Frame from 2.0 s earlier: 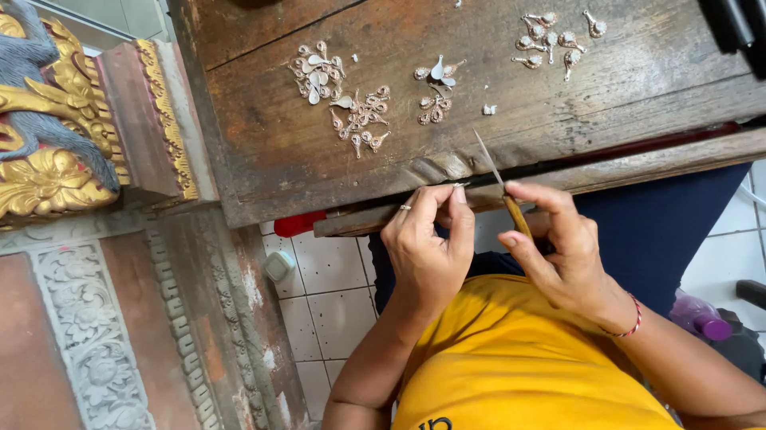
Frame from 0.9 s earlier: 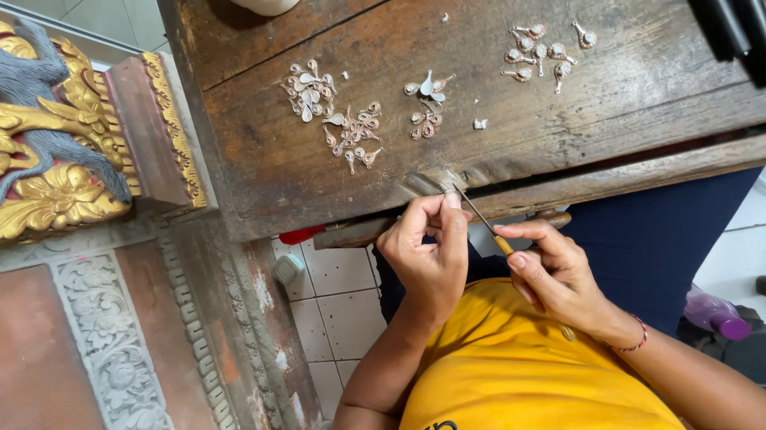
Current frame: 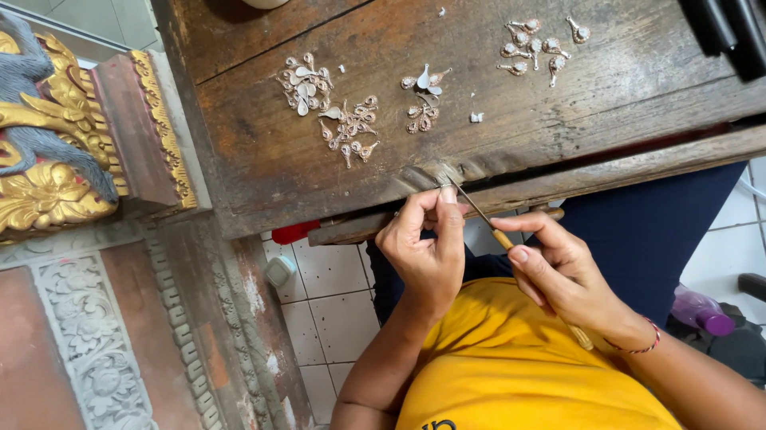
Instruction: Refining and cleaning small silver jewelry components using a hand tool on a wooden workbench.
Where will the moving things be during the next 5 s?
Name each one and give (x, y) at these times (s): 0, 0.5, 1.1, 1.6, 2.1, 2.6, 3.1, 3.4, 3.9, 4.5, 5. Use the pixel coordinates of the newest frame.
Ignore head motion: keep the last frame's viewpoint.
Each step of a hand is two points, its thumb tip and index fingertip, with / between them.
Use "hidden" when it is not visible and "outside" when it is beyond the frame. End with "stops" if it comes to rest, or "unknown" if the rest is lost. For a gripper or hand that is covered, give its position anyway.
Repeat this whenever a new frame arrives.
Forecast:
needle file with yellow wooden handle: (502, 238) (477, 210) (478, 212) (510, 186) (509, 198) (519, 240) (516, 236) (497, 208) (518, 234) (511, 238) (499, 196)
small silver teardrop jewelry piece: (445, 184) (451, 188) (447, 186) (467, 209) (449, 187) (449, 189) (447, 186) (446, 186) (448, 187) (446, 186) (467, 214)
left hand: (444, 190)/(456, 201) (443, 190)/(455, 207) (446, 195)/(450, 213) (463, 217)/(474, 230) (448, 195)/(447, 199) (447, 196)/(450, 205) (443, 193)/(450, 205) (443, 194)/(448, 210) (442, 195)/(445, 209) (440, 197)/(445, 205) (460, 223)/(457, 230)
right hand: (519, 251)/(494, 226) (478, 218)/(458, 191) (480, 230)/(462, 194) (485, 210)/(484, 208) (518, 226)/(520, 179) (524, 265)/(512, 229) (521, 261)/(504, 221) (508, 220)/(480, 198) (523, 258)/(508, 225) (529, 258)/(496, 230) (487, 214)/(479, 187)

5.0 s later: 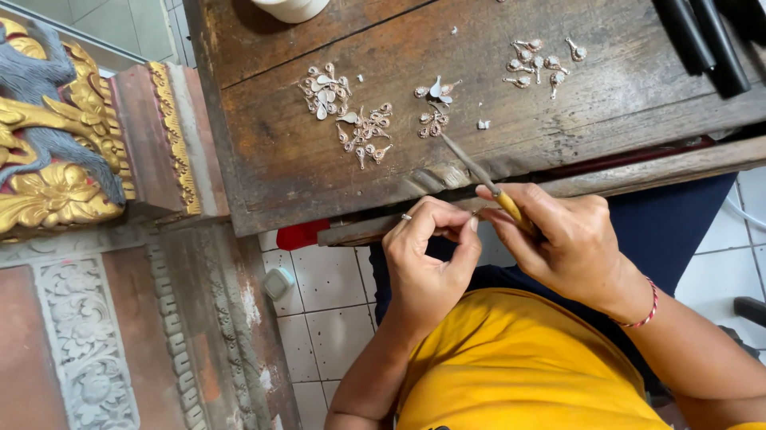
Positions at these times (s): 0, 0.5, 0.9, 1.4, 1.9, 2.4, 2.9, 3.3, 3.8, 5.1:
needle file with yellow wooden handle: (504, 199) (526, 222) (521, 220) (518, 200) (513, 222) (507, 236) (496, 224) (504, 229) (501, 219) (536, 247)
small silver teardrop jewelry piece: (474, 215) (481, 214) (476, 216) (479, 214) (457, 191) stops
left hand: (468, 221)/(466, 228) (484, 216)/(496, 216) (480, 218)/(488, 214) (478, 215)/(480, 218) (454, 202)/(451, 201) (453, 200)/(455, 214) stops
right hand: (492, 217)/(486, 191) (501, 226)/(500, 223) (494, 226)/(491, 220) (499, 211)/(493, 209) (514, 250)/(516, 207) (509, 257)/(494, 225) (505, 248)/(487, 214) (510, 253)/(493, 218) (511, 240)/(486, 208) (540, 276)/(529, 236)

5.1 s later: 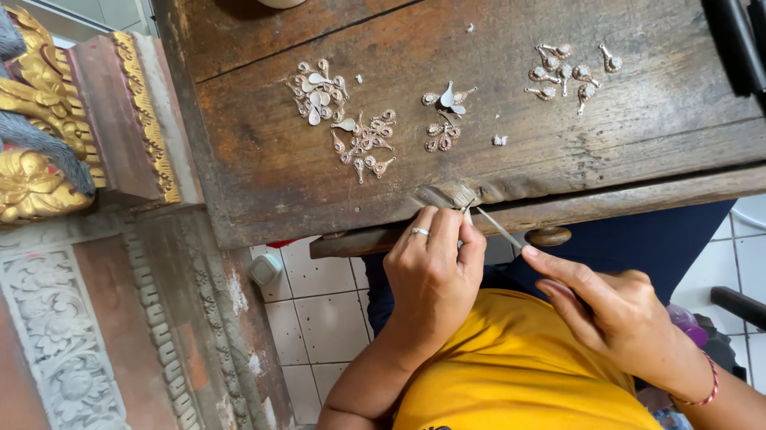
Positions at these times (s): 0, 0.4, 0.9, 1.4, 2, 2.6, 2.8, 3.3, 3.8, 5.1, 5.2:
needle file with yellow wooden handle: (541, 264) (506, 242) (497, 208) (502, 217) (505, 235) (502, 261) (497, 248) (506, 250) (520, 260) (515, 200) (518, 205)
small silver teardrop jewelry piece: (466, 208) (462, 208) (463, 207) (470, 234) (459, 211) (462, 206) (463, 210) (466, 210) (467, 208) (479, 234) (480, 234)
left hand: (458, 219)/(457, 238) (458, 214)/(455, 242) (457, 218)/(452, 241) (470, 239)/(467, 243) (458, 216)/(462, 223) (458, 212)/(467, 236) (460, 213)/(466, 238) (462, 215)/(468, 238) (458, 221)/(456, 245) (478, 245)/(478, 245) (481, 246)/(480, 254)
right hand: (543, 293)/(534, 253) (510, 264)/(493, 228) (495, 237)/(487, 193) (486, 235)/(480, 235) (505, 256)/(502, 215) (516, 275)/(497, 254) (510, 272)/(495, 249) (508, 260)/(493, 237) (530, 281)/(510, 254) (492, 227)/(490, 229) (489, 227)/(481, 226)

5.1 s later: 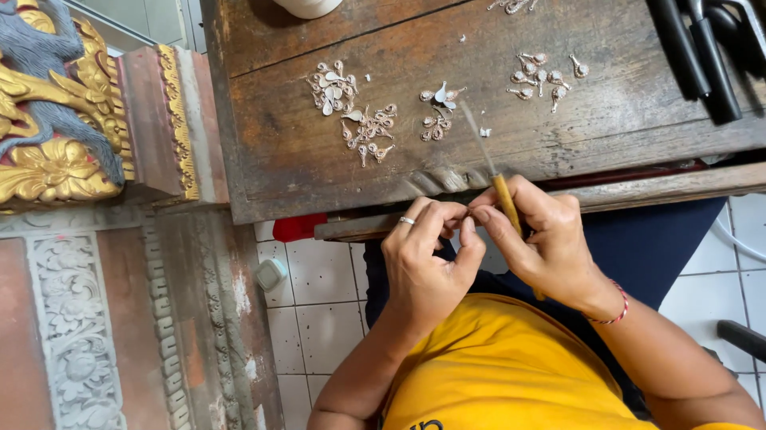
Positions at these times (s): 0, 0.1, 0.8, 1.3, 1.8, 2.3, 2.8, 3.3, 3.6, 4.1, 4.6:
needle file with yellow wooden handle: (502, 188) (504, 191) (500, 196) (500, 238) (482, 214) (491, 221) (489, 206) (490, 201) (488, 206) (496, 238) (487, 244)
small silver teardrop jewelry piece: (468, 215) (468, 215) (457, 206) (457, 193) (459, 192) (458, 196) (458, 192) (459, 220) (459, 216) (452, 197) (454, 197)
left hand: (465, 221)/(465, 221) (469, 223)/(467, 231) (452, 212)/(454, 225) (455, 199)/(457, 213) (457, 199)/(453, 218) (450, 203)/(443, 219) (452, 204)/(449, 216) (456, 226)/(452, 230) (456, 221)/(458, 226) (455, 202)/(462, 213) (455, 205)/(459, 213)
right hand: (480, 211)/(479, 213) (478, 211)/(470, 209) (487, 213)/(481, 183) (507, 254)/(494, 229) (483, 226)/(469, 198) (492, 241)/(474, 206) (487, 236)/(472, 191) (472, 220)/(467, 220) (471, 220)/(465, 216) (498, 252)/(491, 227) (493, 253)/(483, 230)

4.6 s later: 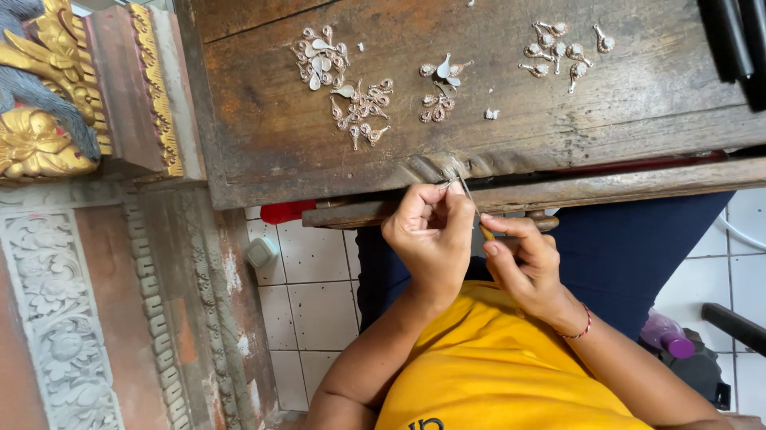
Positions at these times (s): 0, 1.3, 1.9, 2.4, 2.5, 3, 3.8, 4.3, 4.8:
needle file with yellow wooden handle: (486, 232) (481, 200) (481, 201) (484, 211) (482, 206) (498, 229) (498, 225) (509, 203) (492, 225)
left hand: (454, 190)/(457, 199) (451, 190)/(453, 207) (453, 189)/(438, 220) (451, 191)/(436, 214) (453, 192)/(440, 214) (451, 192)/(442, 211) (449, 191)/(444, 212) stops
right hand: (491, 241)/(482, 217) (506, 226)/(492, 196) (482, 222)/(468, 186) (487, 230)/(474, 195) (486, 225)/(469, 189) (495, 248)/(486, 214) (498, 249)/(481, 211) (510, 228)/(500, 190) (491, 246)/(479, 208)

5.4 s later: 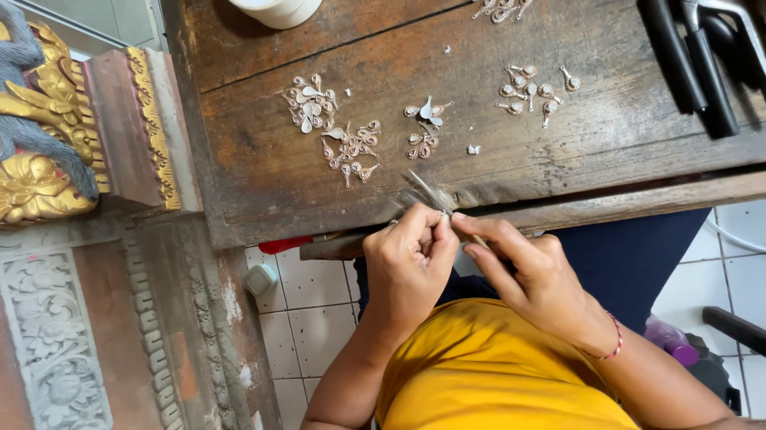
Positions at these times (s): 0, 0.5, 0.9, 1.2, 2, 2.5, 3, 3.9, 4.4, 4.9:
needle file with yellow wooden handle: (472, 234) (471, 237) (483, 251) (494, 268) (483, 218) (529, 243) (517, 245) (515, 253) (488, 240) (480, 232)
small silver teardrop jewelry piece: (445, 214) (445, 213) (444, 213) (443, 215) (446, 213) (476, 237) (468, 238) (446, 213) stops
left hand: (439, 223)/(437, 242) (439, 223)/(437, 241) (440, 222)/(437, 242) (438, 224)/(438, 243) (444, 225)/(440, 236) (472, 240)/(473, 234) (468, 250)/(465, 238) (445, 222)/(444, 221) (442, 221)/(446, 225) (443, 219)/(447, 232)
right hand: (474, 255)/(460, 221) (475, 251)/(462, 222) (484, 272)/(474, 238) (497, 292)/(482, 252) (480, 248)/(479, 199) (488, 245)/(488, 238) (482, 245)/(475, 242) (515, 277)/(508, 238) (496, 255)/(474, 229) (491, 249)/(464, 221)

